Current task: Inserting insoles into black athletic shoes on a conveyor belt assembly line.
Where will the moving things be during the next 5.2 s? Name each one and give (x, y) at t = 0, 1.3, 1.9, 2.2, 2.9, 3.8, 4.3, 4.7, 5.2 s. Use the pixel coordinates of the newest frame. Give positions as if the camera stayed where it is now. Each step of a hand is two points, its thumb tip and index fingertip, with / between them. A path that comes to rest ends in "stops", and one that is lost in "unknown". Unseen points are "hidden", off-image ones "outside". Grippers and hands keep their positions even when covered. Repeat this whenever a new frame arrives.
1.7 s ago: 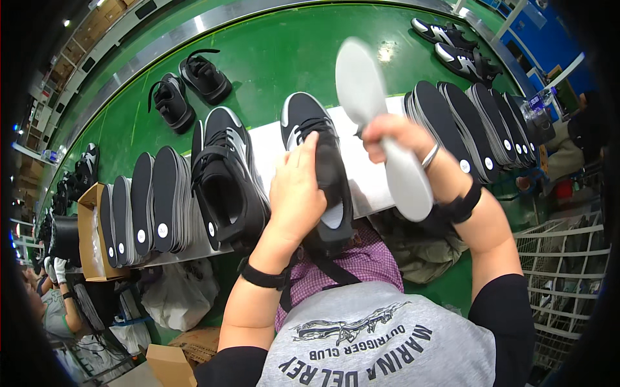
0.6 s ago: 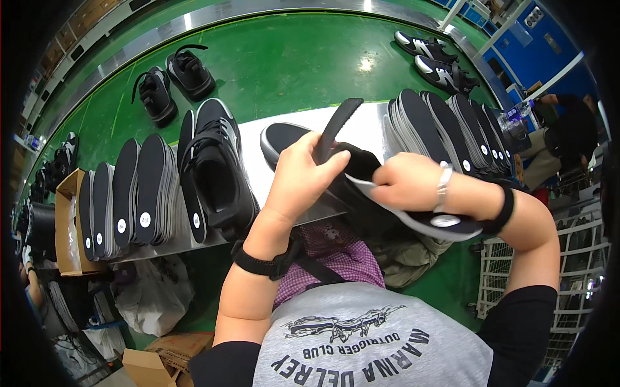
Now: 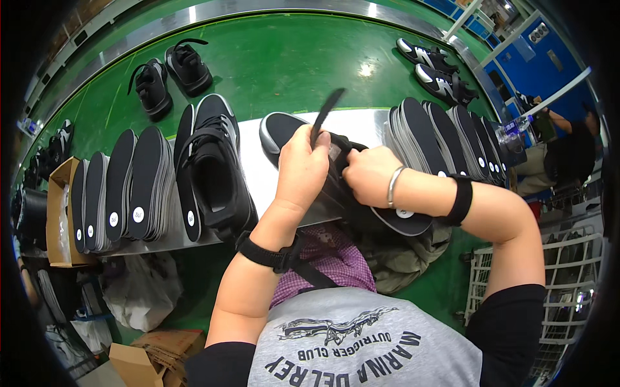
black and silver athletic shoe: (334, 172) (336, 161) (335, 170) (342, 163) (319, 167) (315, 127) stops
black and silver athletic shoe: (218, 169) (218, 169) (218, 169) (218, 169) (218, 169) (218, 169) (218, 169) (218, 169) (241, 163)
black insole with grey underside: (184, 176) (184, 176) (184, 176) (184, 176) (184, 176) (113, 150) (272, 158) (240, 135) (253, 169)
left hand: (325, 133)/(322, 135) (317, 138)/(315, 140) (326, 138)/(325, 138) (330, 132)/(328, 135) (74, 196)/(72, 189) (190, 220)/(172, 190) (252, 211)/(224, 158) (216, 185)/(182, 154) (216, 179)/(225, 184)
right hand: (356, 184)/(360, 180) (363, 212)/(362, 208) (336, 160)/(340, 167) (352, 153)/(353, 162) (380, 181)/(375, 155) (371, 142)/(370, 117) (296, 202)/(282, 182) (266, 188)/(273, 129) (248, 163)/(252, 179)

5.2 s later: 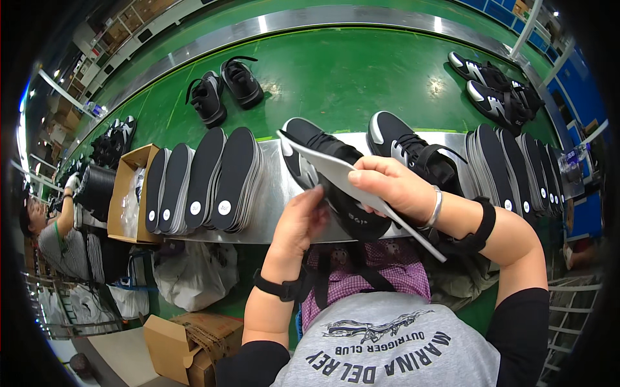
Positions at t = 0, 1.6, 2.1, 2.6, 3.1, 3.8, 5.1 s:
black and silver athletic shoe: (418, 163) (418, 163) (418, 163) (418, 163) (418, 163) (412, 183) (399, 170)
black and silver athletic shoe: (334, 174) (348, 179) (352, 181) (356, 185) (358, 186) (356, 184) (334, 180)
black insole with grey underside: (354, 184) (409, 229) hidden hidden hidden hidden hidden
left hand: (309, 186)/(317, 192) (345, 148)/(348, 156) (346, 144)/(351, 152) (350, 148)/(353, 151) (349, 150)/(351, 148) (359, 160)/(320, 132) (395, 245)/(370, 232)
right hand: (353, 179)/(350, 192) (364, 206)/(376, 198) (387, 215)/(391, 207) (387, 220)/(385, 213) (393, 243)/(390, 215) (416, 161)/(418, 171) (419, 242)/(432, 220)

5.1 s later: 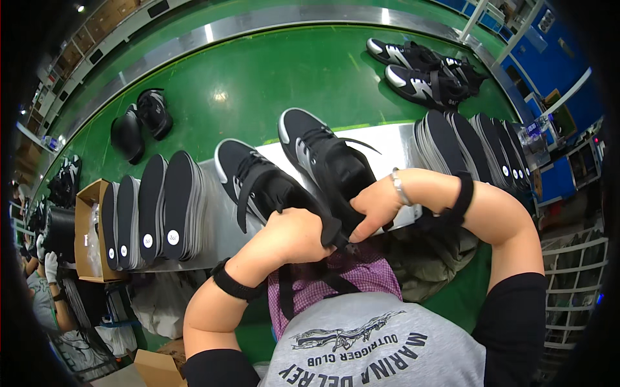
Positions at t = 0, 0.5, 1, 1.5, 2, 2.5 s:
black and silver athletic shoe: (331, 172) (329, 147) (278, 83) stops
black and silver athletic shoe: (266, 192) (285, 179) (235, 83) stops
left hand: (333, 249)/(308, 239) (335, 244)/(336, 227) (264, 304)/(251, 303) (270, 238)/(259, 241) (266, 231)/(257, 229) (305, 273)/(298, 260)
right hand: (357, 243)/(372, 218) (335, 194)/(354, 185) (298, 139)/(304, 127) (348, 204)/(349, 176) (348, 144)/(304, 144) unknown

